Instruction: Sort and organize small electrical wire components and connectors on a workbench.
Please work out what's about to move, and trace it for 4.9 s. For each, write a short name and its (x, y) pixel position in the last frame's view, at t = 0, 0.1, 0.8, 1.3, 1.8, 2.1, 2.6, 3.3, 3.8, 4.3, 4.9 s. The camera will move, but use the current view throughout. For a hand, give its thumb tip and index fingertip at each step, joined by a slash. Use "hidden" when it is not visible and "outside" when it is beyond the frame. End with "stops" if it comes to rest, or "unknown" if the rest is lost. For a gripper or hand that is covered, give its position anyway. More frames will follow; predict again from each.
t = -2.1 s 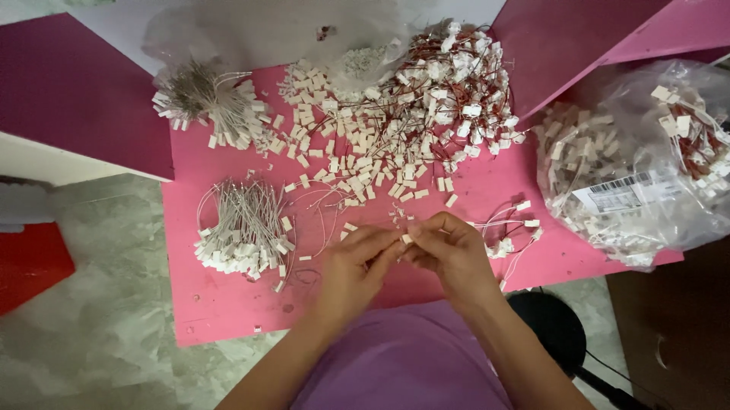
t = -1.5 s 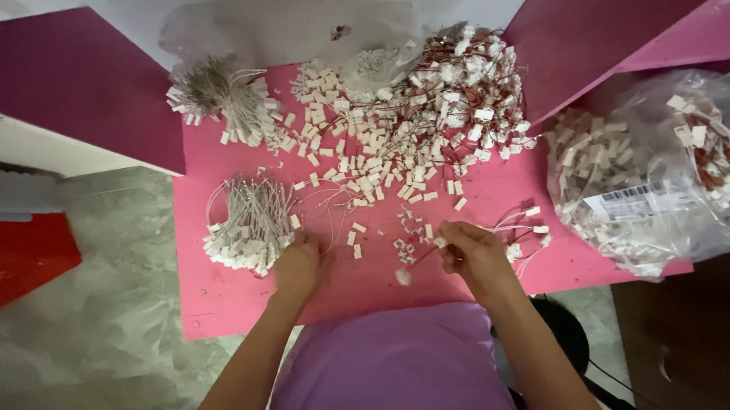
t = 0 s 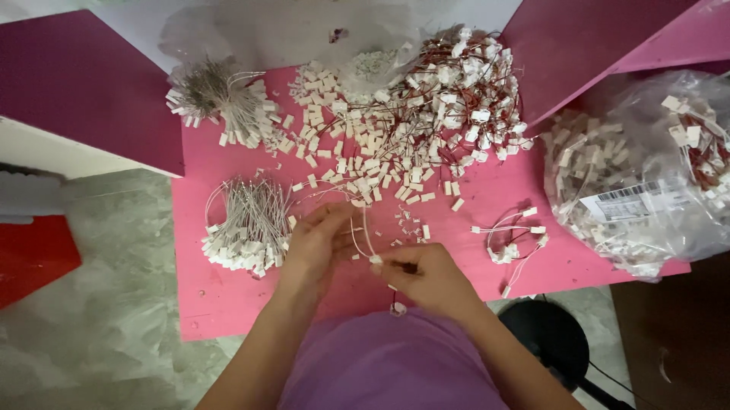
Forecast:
red wire lead with white plug: (396, 296) (399, 303) (419, 268) (416, 273) (415, 241) (417, 242) (412, 245) (413, 246) (406, 247) (398, 252) (430, 263)
white wire lead with plug: (363, 236) (358, 241) (391, 254) (407, 235) (379, 273) (385, 269) (384, 268) (406, 243) (401, 246) (386, 260) (412, 272)
left hand: (345, 208)/(355, 208) (344, 207)/(355, 208) (392, 233)/(400, 238) (401, 251)/(404, 253) (390, 254)/(391, 260) (398, 258)/(393, 264) (401, 247)/(390, 257) (401, 253)/(403, 260) (402, 247)/(396, 253) (372, 221)/(382, 226) (372, 230)/(369, 226)
right hand: (376, 270)/(373, 263) (373, 277)/(372, 270) (424, 221)/(416, 216) (423, 224)/(420, 227) (434, 215)/(425, 225) (438, 212)/(426, 225) (411, 226)/(405, 228) (416, 219)/(405, 220) (411, 236)/(401, 226) (443, 222)/(429, 226) (442, 234)/(438, 242)

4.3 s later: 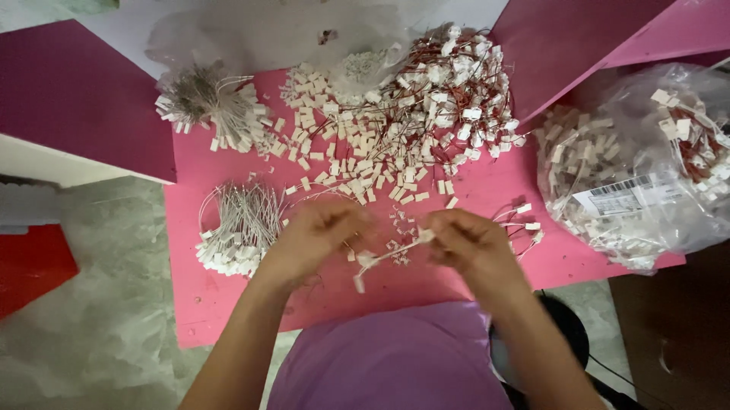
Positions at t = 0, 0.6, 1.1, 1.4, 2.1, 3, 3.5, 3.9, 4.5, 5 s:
red wire lead with white plug: (394, 251) (427, 260) (404, 258) (409, 231) (422, 255) hidden hidden hidden hidden hidden
white wire lead with plug: (382, 259) (409, 270) (378, 275) (402, 234) (410, 255) hidden hidden hidden hidden hidden
left hand: (367, 220)/(377, 225) (369, 228)/(366, 224) (409, 231)/(412, 220) (413, 235)/(414, 219) (415, 256)/(420, 244) (356, 214)/(351, 214) (364, 194)/(365, 182) (385, 187)/(374, 183) (388, 143)/(384, 141) (399, 184)/(402, 187)
right hand: (438, 220)/(425, 224) (438, 231)/(435, 239) (422, 224)/(412, 233) (431, 216)/(429, 215) (451, 226)/(446, 225) (448, 217)/(446, 213) (435, 240)/(433, 231) (423, 236)/(428, 223) (433, 222)/(426, 216) (418, 206)/(407, 208)

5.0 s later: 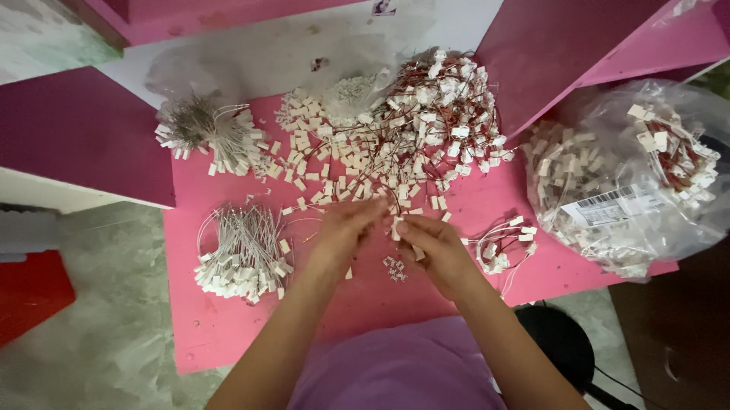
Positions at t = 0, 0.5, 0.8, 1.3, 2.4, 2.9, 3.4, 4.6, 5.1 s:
red wire lead with white plug: (394, 216) (371, 246) (366, 273) (373, 296) (365, 296) (365, 292) (357, 287) (352, 285) (365, 284)
white rectangular connector housing: (417, 252) (397, 286) hidden hidden hidden hidden hidden (399, 257) (408, 261)
left hand: (383, 204)/(387, 207) (363, 209)/(372, 212) (384, 242)/(392, 248) (397, 269)/(403, 277) (383, 271)/(389, 278) (387, 271)/(392, 281) (372, 263)/(376, 271) (369, 261)/(370, 268) (375, 267)/(380, 271)
right hand: (402, 224)/(392, 226) (382, 263)/(375, 278) (401, 262)/(387, 254) (409, 248)/(389, 239) (407, 255)/(397, 257) (407, 248)/(401, 251) (402, 256)/(395, 254) (412, 261)/(393, 251) (421, 245)/(416, 249)

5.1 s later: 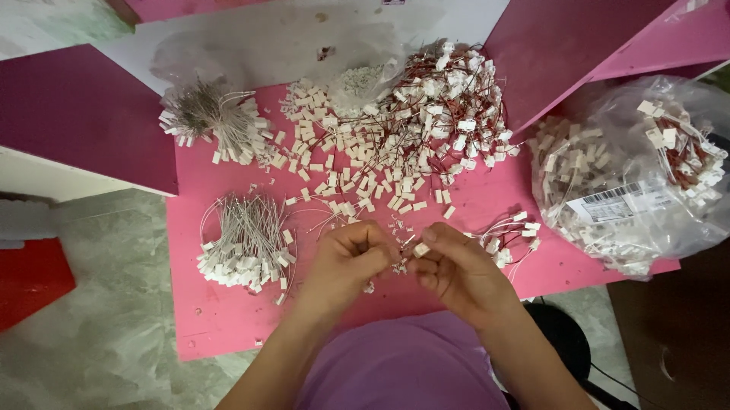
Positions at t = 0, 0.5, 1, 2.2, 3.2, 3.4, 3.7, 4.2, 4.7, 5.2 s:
red wire lead with white plug: (376, 271) (374, 272) (399, 252) (395, 254) (391, 260) (441, 227) (433, 250) (408, 271) (404, 248) (402, 253)
white rectangular connector housing: (421, 248) (411, 245) (415, 243) (399, 247) (416, 238) (464, 221) (452, 241) (419, 256) (420, 238) (406, 249)
left hand: (387, 254)/(392, 258) (384, 253)/(385, 259) (391, 260)/(388, 267) (388, 251)/(386, 258) (400, 240)/(399, 247) (384, 249)/(380, 248) (394, 256)/(386, 247) (412, 252)/(410, 229) (413, 249)/(411, 232) (401, 258)/(403, 243)
right hand: (433, 233)/(427, 237) (430, 248)/(415, 237) (432, 246)/(417, 231) (408, 248)/(394, 237) (425, 238)/(415, 229) (473, 218)/(464, 215) (457, 233)/(450, 234) (422, 244)/(411, 247) (435, 229)/(432, 230) (415, 240)/(413, 242)

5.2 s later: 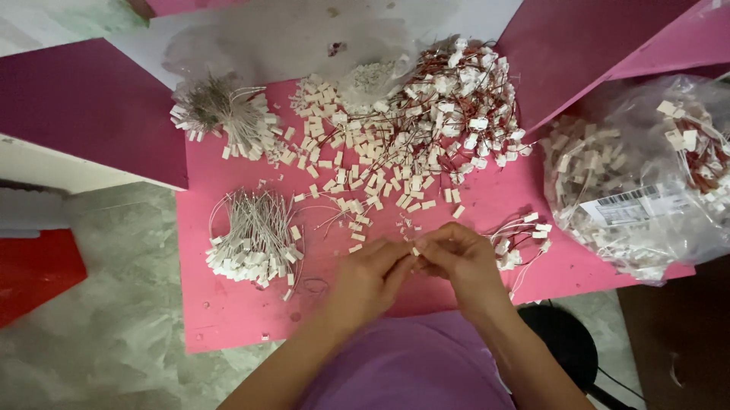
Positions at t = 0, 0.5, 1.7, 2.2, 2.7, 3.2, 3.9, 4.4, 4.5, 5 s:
red wire lead with white plug: (411, 254) (399, 274) (382, 321) (411, 272) (411, 259) (409, 262) (410, 261) (412, 257) (412, 256) (474, 253)
white rectangular connector housing: (415, 251) (420, 254) (391, 305) (421, 254) (420, 252) (411, 253) (410, 250) (414, 247) (412, 248) (480, 238)
white wire lead with plug: hidden hidden (369, 255) (377, 279) (397, 261) (403, 260) (406, 262) (409, 256) (409, 252) (445, 257)
left hand: (411, 260)/(412, 244) (295, 291)/(287, 292) (358, 212)/(364, 215) (398, 248)/(406, 251) (392, 271)/(397, 275) (398, 265)/(393, 275) (400, 258)/(400, 264) (405, 256)/(407, 261) (405, 255)/(403, 263) (390, 246)/(390, 243)
right hand: (424, 242)/(423, 243) (426, 236)/(419, 245) (382, 286)/(379, 293) (421, 233)/(410, 235) (425, 231)/(413, 234) (412, 241)/(409, 237) (417, 234)/(410, 234) (419, 235)/(411, 234) (419, 233)/(411, 234) (484, 218)/(476, 234)

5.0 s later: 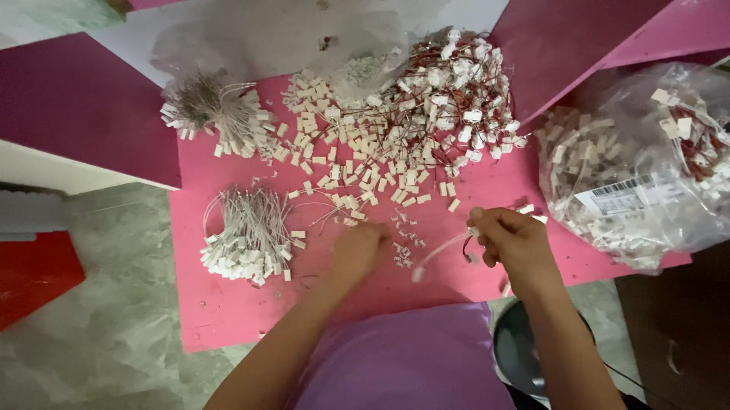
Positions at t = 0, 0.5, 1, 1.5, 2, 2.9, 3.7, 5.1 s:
red wire lead with white plug: (467, 246) (417, 272) (406, 263) (410, 243) (431, 267) hidden hidden hidden
white rectangular connector housing: (472, 231) (427, 255) (423, 247) (424, 236) (455, 244) hidden hidden hidden
white wire lead with plug: (438, 251) (402, 280) (390, 275) (408, 245) (430, 255) hidden hidden hidden
red wire lead with white plug: hidden hidden hidden hidden hidden (445, 187) (367, 263) (327, 287)
left hand: (385, 242)/(385, 239) (410, 242)/(411, 235) (415, 241)/(417, 227) (421, 249)/(422, 236) (423, 268)/(424, 247) (395, 256)/(400, 247) (378, 220)/(390, 227) (354, 241)/(362, 252)
right hand: (475, 211)/(469, 227) (430, 239)/(422, 247) (426, 231)/(419, 240) (432, 221)/(430, 227) (464, 230)/(455, 243) (452, 201)/(458, 191) (405, 251)/(393, 242) (409, 209)/(400, 200)

